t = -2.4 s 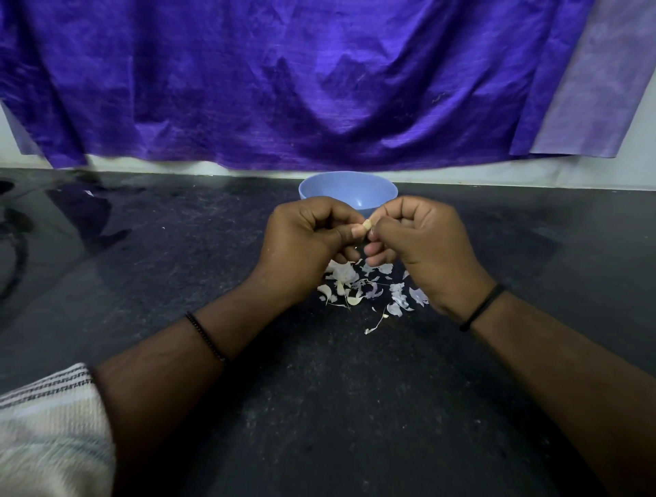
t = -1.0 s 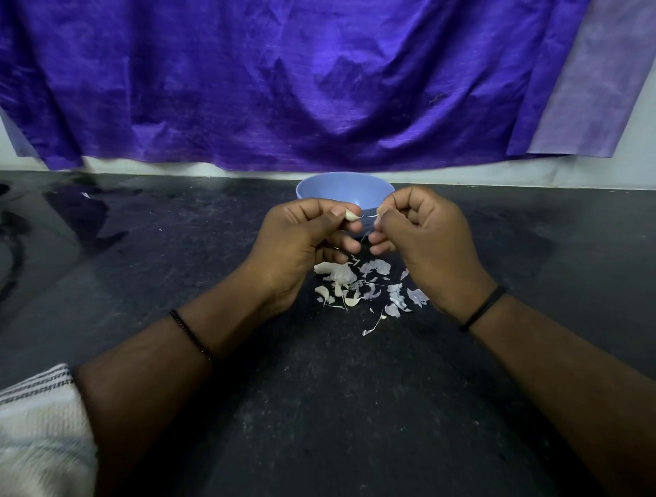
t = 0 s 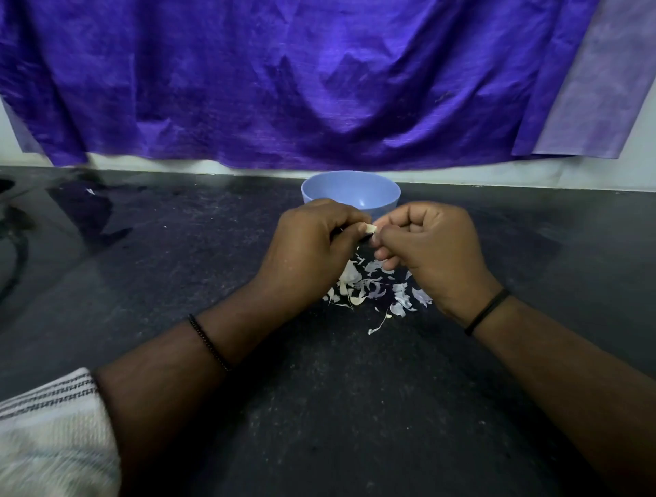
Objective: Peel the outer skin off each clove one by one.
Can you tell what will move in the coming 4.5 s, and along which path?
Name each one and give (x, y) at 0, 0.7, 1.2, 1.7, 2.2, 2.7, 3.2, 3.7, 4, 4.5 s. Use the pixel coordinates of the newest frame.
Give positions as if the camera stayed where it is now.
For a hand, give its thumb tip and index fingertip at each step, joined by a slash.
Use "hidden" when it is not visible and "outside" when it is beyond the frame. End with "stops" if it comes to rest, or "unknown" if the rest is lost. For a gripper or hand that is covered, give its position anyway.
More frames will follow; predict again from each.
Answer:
left hand: (361, 226)/(369, 224) (354, 226)/(363, 231) (351, 229)/(362, 231) (357, 231)/(365, 237) (364, 234)/(373, 236) (359, 231)/(368, 234) (363, 240)/(368, 245) (356, 233)/(362, 240) (359, 241)/(364, 242) (358, 239)/(365, 240)
right hand: (378, 232)/(375, 230) (379, 229)/(376, 231) (383, 218)/(379, 240) (373, 229)/(372, 220) (372, 234)/(372, 233) (376, 228)/(370, 228) (371, 236)/(375, 240) (379, 226)/(374, 229) (375, 235)/(375, 241) (380, 230)/(380, 233)

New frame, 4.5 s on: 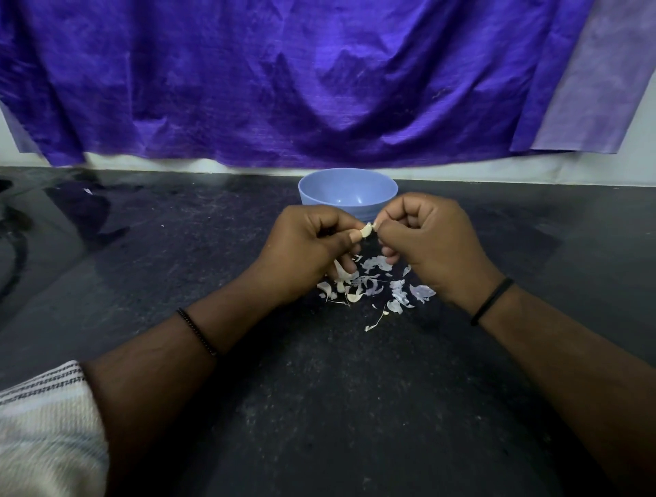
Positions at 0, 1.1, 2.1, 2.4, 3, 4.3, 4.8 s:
left hand: (355, 236)/(361, 237) (353, 230)/(356, 224) (353, 231)/(353, 234) (349, 231)/(349, 235) (344, 225)/(346, 229) (352, 226)/(358, 225) (351, 227)/(355, 231)
right hand: (376, 227)/(376, 230) (361, 230)/(367, 228) (361, 237)/(360, 233) (360, 236)/(360, 231) (365, 222)/(365, 215) (372, 221)/(368, 214) (362, 228)/(365, 220)

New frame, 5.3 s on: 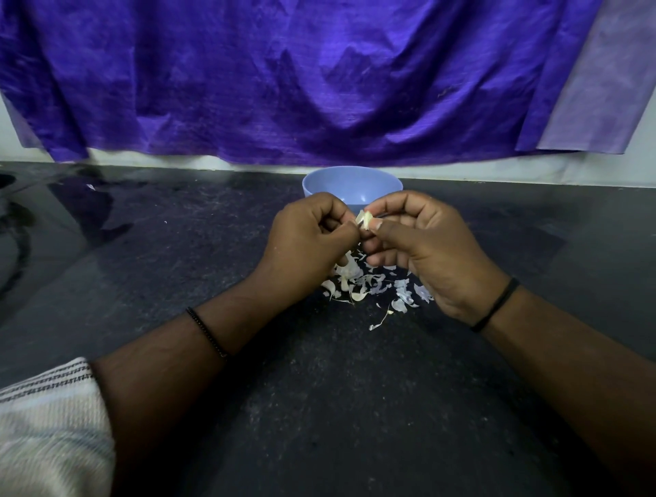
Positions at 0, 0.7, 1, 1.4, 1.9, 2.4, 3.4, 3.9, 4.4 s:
left hand: (349, 225)/(351, 231) (335, 219)/(333, 237) (334, 228)/(337, 236) (360, 222)/(363, 216) (357, 215)/(362, 209) (360, 218)/(365, 210) (356, 223)/(354, 231) (359, 222)/(360, 218) (360, 225)/(356, 229)
right hand: (369, 226)/(366, 216) (372, 223)/(369, 212) (372, 227)/(369, 215) (375, 222)/(377, 210) (378, 213)/(372, 204) (373, 217)/(372, 203) (370, 225)/(369, 215) (377, 218)/(376, 203) (370, 226)/(369, 213)

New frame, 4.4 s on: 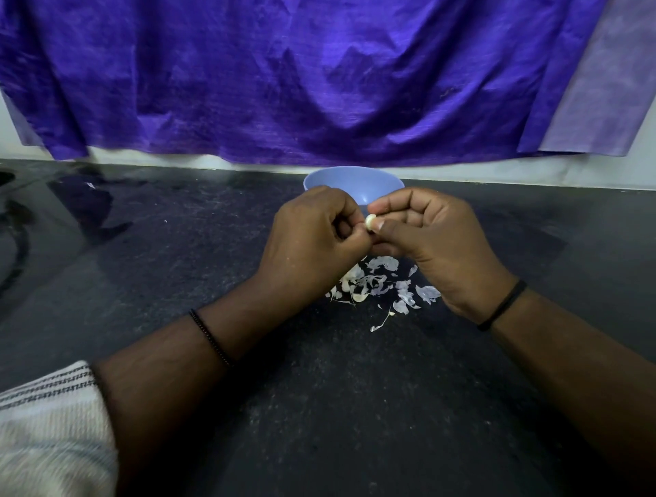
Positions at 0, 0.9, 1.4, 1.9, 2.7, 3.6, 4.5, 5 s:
left hand: (362, 226)/(357, 229) (355, 219)/(348, 223) (363, 218)/(361, 215) (362, 227)/(363, 228) (367, 225)/(365, 219) (361, 228)/(361, 212) (368, 233)/(363, 228) (369, 233)/(368, 227)
right hand: (371, 226)/(371, 214) (372, 228)/(374, 214) (373, 223)/(376, 213) (369, 232)/(372, 221) (371, 228)/(375, 214) (376, 228)/(377, 213) (375, 233)/(375, 217) (373, 227)/(371, 230)

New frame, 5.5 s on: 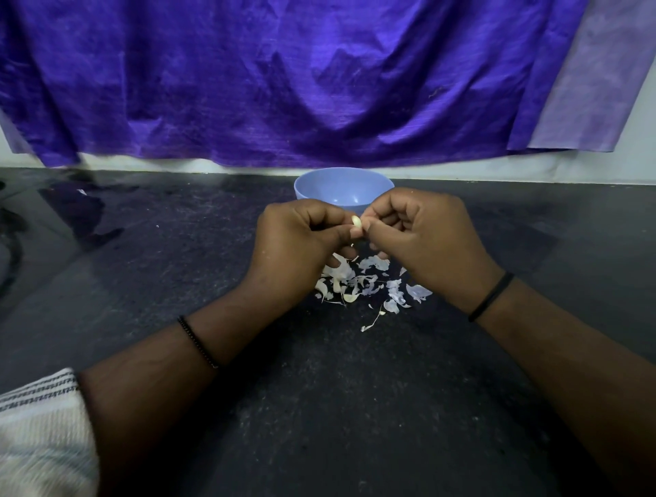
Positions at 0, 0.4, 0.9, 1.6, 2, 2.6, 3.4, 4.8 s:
left hand: (356, 231)/(356, 223) (357, 237)/(359, 231) (355, 235)/(359, 230) (353, 231)/(353, 229) (356, 232)/(356, 229) (354, 230)/(358, 229) (348, 224)/(348, 224) (345, 231)/(340, 237)
right hand: (365, 221)/(365, 226) (361, 231)/(367, 233) (378, 216)/(379, 228) (363, 222)/(361, 224) (364, 224)/(363, 229) (371, 224)/(369, 230) (358, 228)/(357, 214) (355, 232)/(351, 220)

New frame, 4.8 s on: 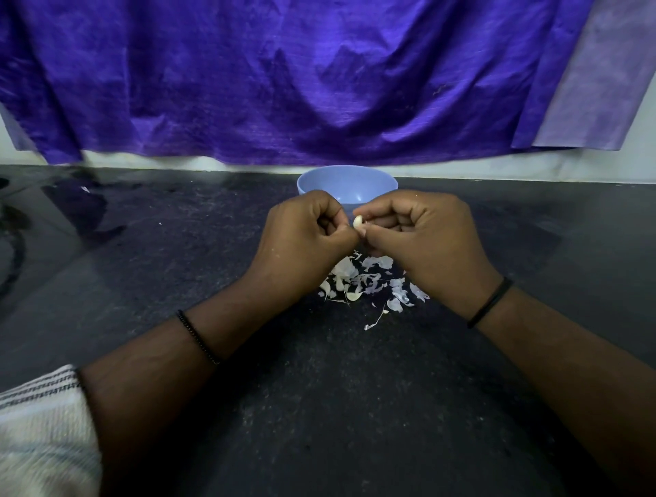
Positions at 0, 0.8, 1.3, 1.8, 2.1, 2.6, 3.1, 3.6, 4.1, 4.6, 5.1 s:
left hand: (349, 229)/(343, 235) (351, 223)/(359, 215) (353, 219)/(360, 213) (349, 217)/(357, 215) (348, 217)/(353, 221) (351, 221)/(354, 223) (347, 221)/(352, 224) (346, 220)/(348, 227) (337, 216)/(343, 221) (356, 219)/(354, 215) (349, 220)/(350, 227)
right hand: (358, 230)/(355, 218) (366, 225)/(361, 210) (361, 223)/(360, 211) (362, 222)/(359, 210) (363, 225)/(356, 211) (360, 228)/(357, 212) (359, 229)/(354, 215) (359, 226)/(350, 211) (367, 221)/(357, 205) (373, 216)/(360, 213) (366, 221)/(360, 221)

